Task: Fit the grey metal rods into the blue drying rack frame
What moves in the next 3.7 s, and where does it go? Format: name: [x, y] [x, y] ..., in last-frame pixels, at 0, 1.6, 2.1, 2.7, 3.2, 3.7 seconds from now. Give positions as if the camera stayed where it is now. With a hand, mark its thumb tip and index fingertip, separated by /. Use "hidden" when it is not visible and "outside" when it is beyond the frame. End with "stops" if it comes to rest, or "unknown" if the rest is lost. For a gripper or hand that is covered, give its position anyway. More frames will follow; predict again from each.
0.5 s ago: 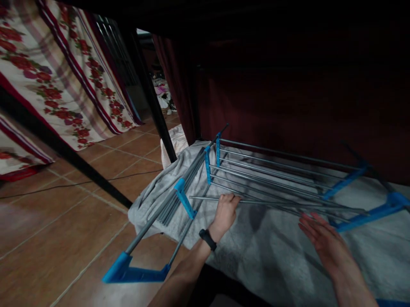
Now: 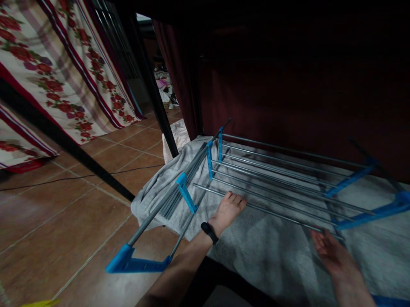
grey metal rod: [259, 208] [265, 202] [263, 199] [262, 194] [265, 192] [266, 191]
right hand: [320, 235]/[325, 231] [365, 216]/[368, 230] [361, 212]/[372, 220] [365, 200]/[376, 211] [365, 194]/[377, 203] [362, 195]/[376, 205]

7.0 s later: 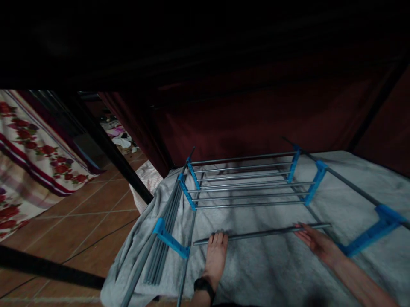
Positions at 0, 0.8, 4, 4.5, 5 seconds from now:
grey metal rod: [259, 234] [250, 234] [269, 238] stops
left hand: [216, 245]/[225, 236] [218, 240]/[224, 238] [236, 246]/[236, 244] stops

